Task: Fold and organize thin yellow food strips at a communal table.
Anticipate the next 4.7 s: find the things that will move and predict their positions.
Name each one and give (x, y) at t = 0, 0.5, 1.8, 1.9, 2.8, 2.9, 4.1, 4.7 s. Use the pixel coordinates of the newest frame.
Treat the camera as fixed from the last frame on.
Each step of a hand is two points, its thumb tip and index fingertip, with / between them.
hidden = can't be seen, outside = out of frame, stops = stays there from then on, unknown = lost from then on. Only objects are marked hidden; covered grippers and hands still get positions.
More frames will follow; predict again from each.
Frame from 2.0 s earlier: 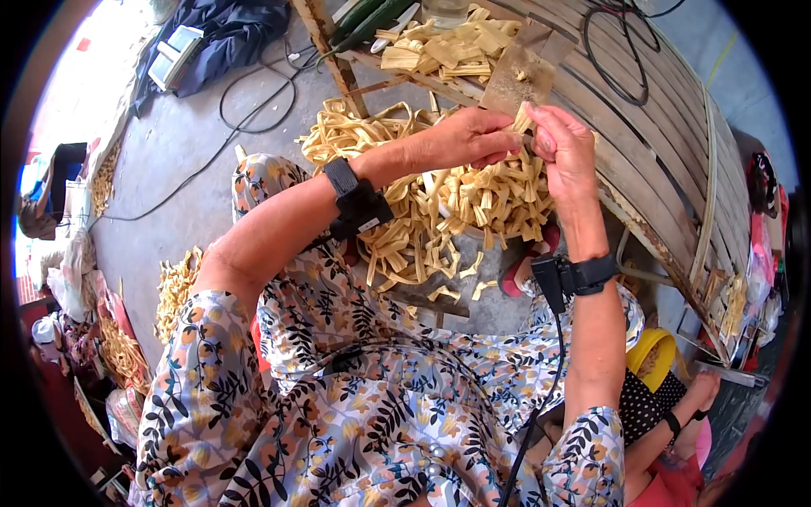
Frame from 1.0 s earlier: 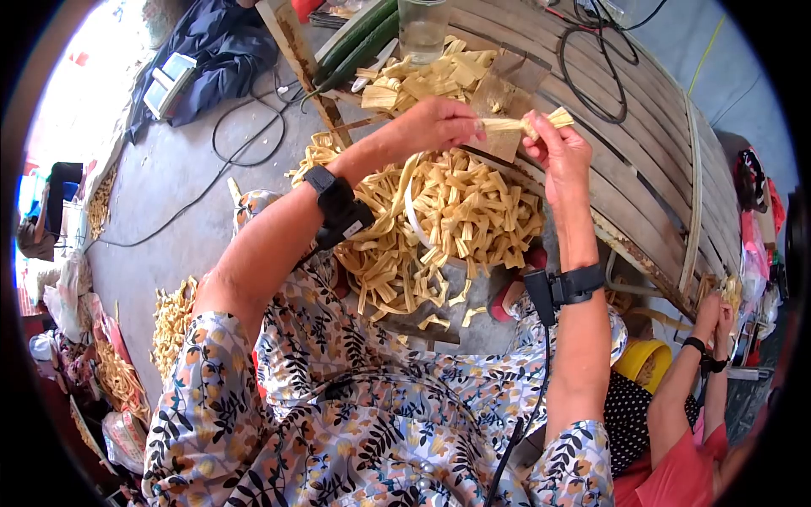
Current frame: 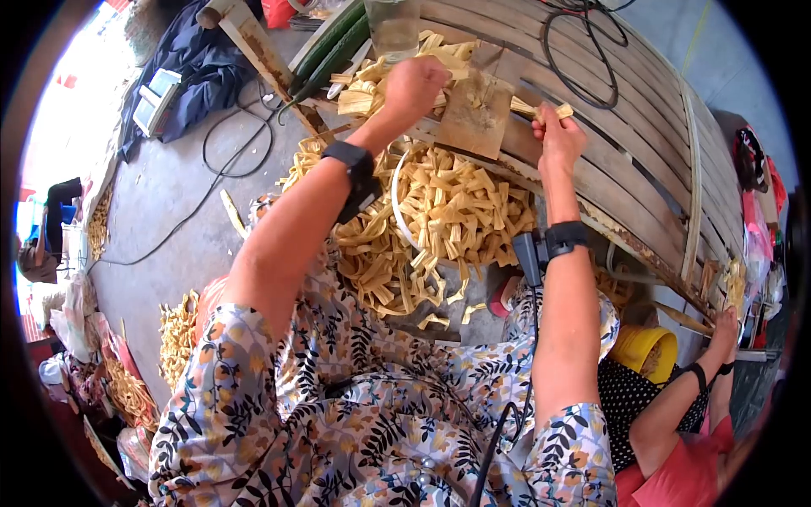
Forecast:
yellow tofu skin strip: (459, 76) (485, 151) (474, 156) (466, 159) (487, 139) (486, 140) (483, 144) (492, 137)
left hand: (449, 74)/(444, 77) (465, 150)/(470, 147) (459, 147)/(465, 154) (456, 143)/(457, 151) (467, 137)/(475, 151) (473, 145)/(475, 156) (483, 164)/(479, 161) (485, 161)/(483, 163)
right hand: (540, 103)/(536, 110) (519, 125)/(509, 132) (475, 161)/(474, 148) (461, 162)/(462, 157) (496, 124)/(493, 126) (502, 126)/(498, 129) (487, 137)/(493, 153) (506, 125)/(510, 139)

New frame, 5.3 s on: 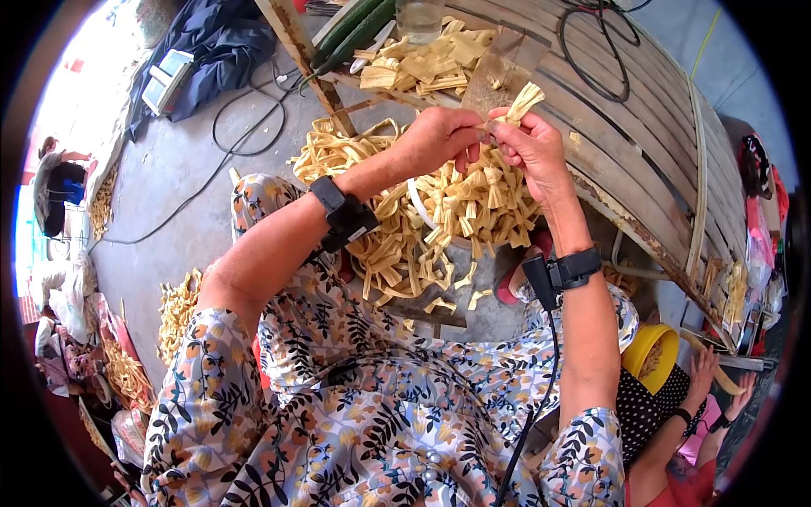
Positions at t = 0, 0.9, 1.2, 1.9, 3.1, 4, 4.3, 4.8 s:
yellow tofu skin strip: (520, 106) (514, 108) (505, 109) (527, 114) (506, 121) (511, 114) (508, 116) (520, 107)
left hand: (480, 134)/(480, 147) (484, 118)/(492, 118) (478, 112)/(487, 110) (489, 132)/(499, 134) (479, 133)/(480, 130) (494, 122)/(497, 129) (495, 124)/(499, 124) (487, 106)/(489, 108)
right hand: (499, 125)/(493, 115) (523, 110)/(521, 110) (511, 115)/(509, 112) (508, 130)/(502, 125) (520, 118)/(511, 121) (519, 111)/(515, 106) (514, 111)/(513, 112) (535, 103)/(535, 104)

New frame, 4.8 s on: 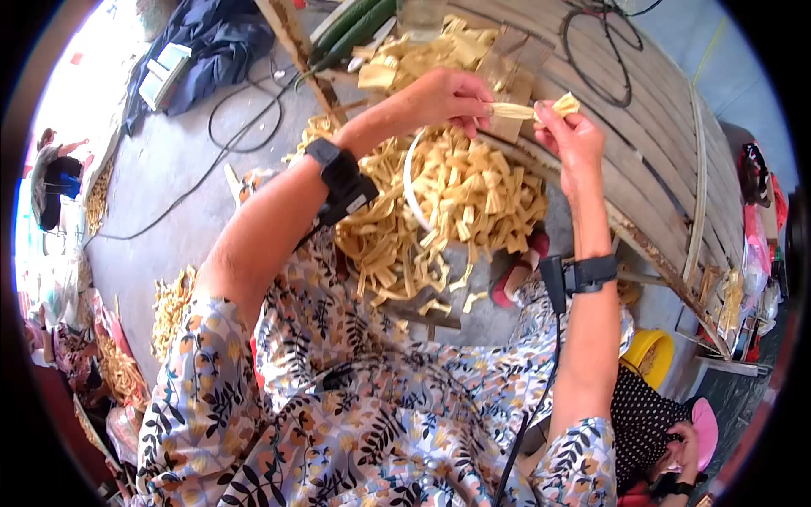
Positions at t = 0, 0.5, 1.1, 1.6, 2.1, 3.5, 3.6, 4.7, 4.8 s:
yellow tofu skin strip: (522, 112) (534, 65) (523, 69) (533, 129) hidden hidden hidden hidden hidden
long yellow tofu skin strip: hidden hidden hidden hidden hidden (393, 170) (393, 170) (467, 177) (475, 167)
left hand: (489, 110)/(491, 112) (493, 49)/(494, 49) (487, 53)/(489, 57) (433, 34)/(438, 30) (474, 138)/(470, 130) unknown
right hand: (538, 108)/(537, 108) (558, 69)/(555, 72) (542, 74)/(543, 80) (554, 123)/(541, 121) (508, 183)/(514, 182) unknown

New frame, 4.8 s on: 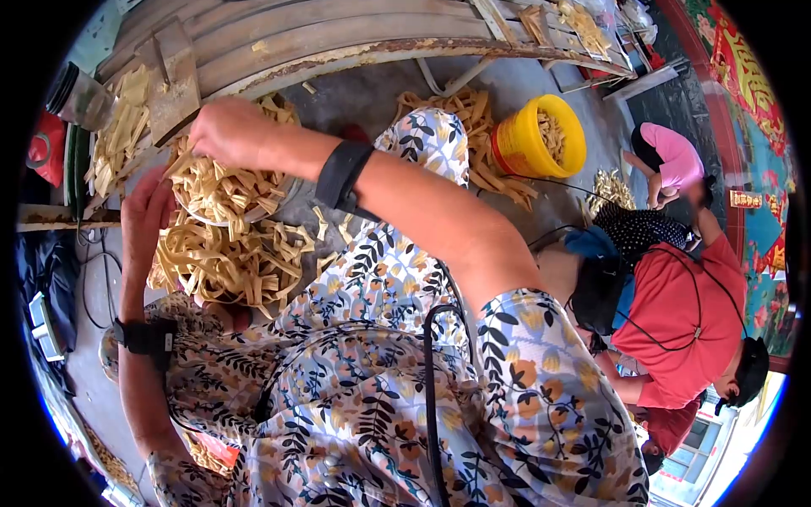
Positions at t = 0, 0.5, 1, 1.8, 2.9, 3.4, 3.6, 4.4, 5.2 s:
long yellow tofu skin strip: (177, 162) (190, 140) (171, 167) (162, 147) (163, 131) (155, 127) (151, 131) (150, 132) (140, 111)
left hand: (168, 181)/(178, 172) (170, 166)/(171, 152) (138, 168)/(151, 169) (158, 158)/(168, 155) (145, 163)/(163, 172) (138, 166)/(155, 173) (137, 168)/(154, 176) (148, 151)/(166, 158) (139, 152)/(151, 158)
right hand: (192, 158)/(194, 160) (203, 123)/(208, 130) (158, 188)/(158, 208) (172, 155)/(176, 142) (170, 103)/(172, 100) (151, 143)/(152, 139) (150, 136)/(154, 131) (152, 117)/(152, 114) (134, 131)/(143, 126)

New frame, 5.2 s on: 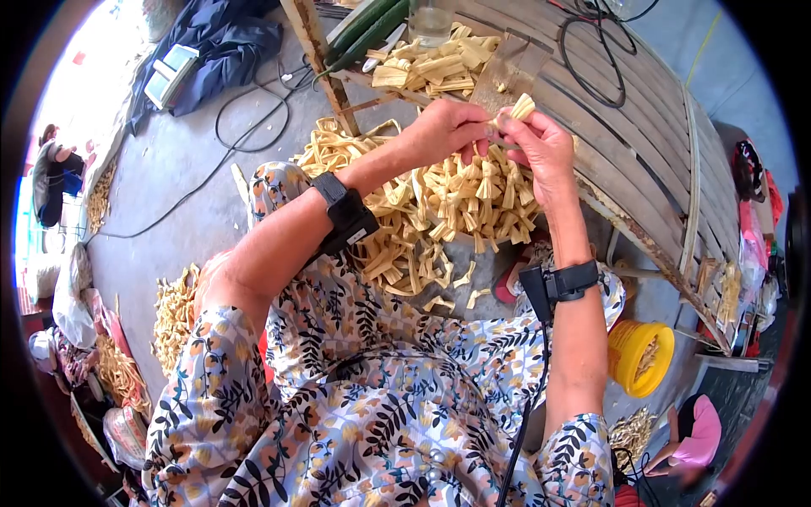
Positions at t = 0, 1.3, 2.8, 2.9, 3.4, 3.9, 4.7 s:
long yellow tofu skin strip: (517, 110) (487, 61) (507, 134) (501, 141) (505, 125) (500, 122) (524, 118)
left hand: (488, 130)/(485, 141) (475, 63)/(473, 70) (501, 136)/(510, 167) (499, 142)/(513, 175) (501, 109)/(499, 117) (494, 112)/(495, 116) (494, 124)/(494, 141)
right hand: (506, 117)/(504, 118) (545, 96)/(542, 101) (496, 136)/(489, 117) (492, 144)/(486, 125) (498, 128)/(497, 126) (514, 119)/(513, 111) (522, 115)/(521, 121)

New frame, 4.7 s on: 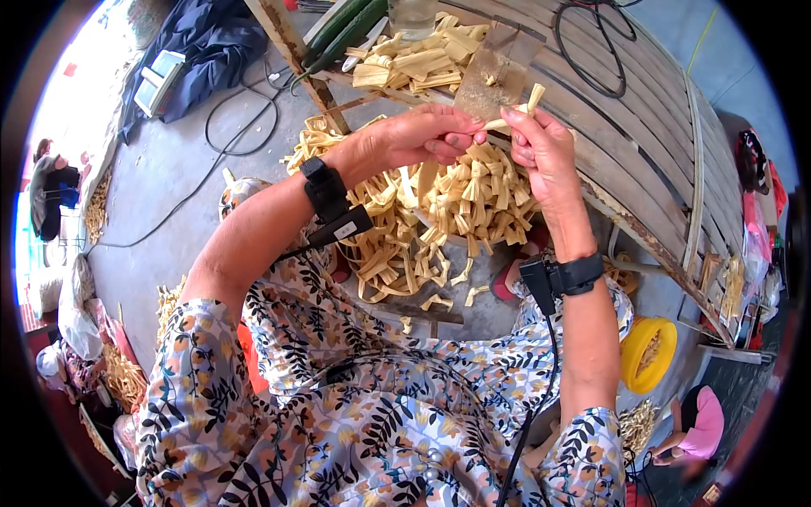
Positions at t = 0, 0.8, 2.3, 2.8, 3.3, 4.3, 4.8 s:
long yellow tofu skin strip: (513, 115) (519, 112) (488, 86) (512, 113) (511, 135) (509, 130) (530, 113)
left hand: (481, 123)/(481, 142) (480, 104)/(473, 125) (482, 90)/(482, 89) (489, 117)/(494, 121) (475, 109)/(471, 124) (504, 121)/(496, 129) (503, 107)/(507, 126)
right hand: (512, 112)/(511, 118) (541, 90)/(528, 122) (515, 115)/(518, 126) (536, 111)/(531, 103) (513, 147)/(481, 159) (496, 131)/(495, 129) (563, 96)/(556, 95)

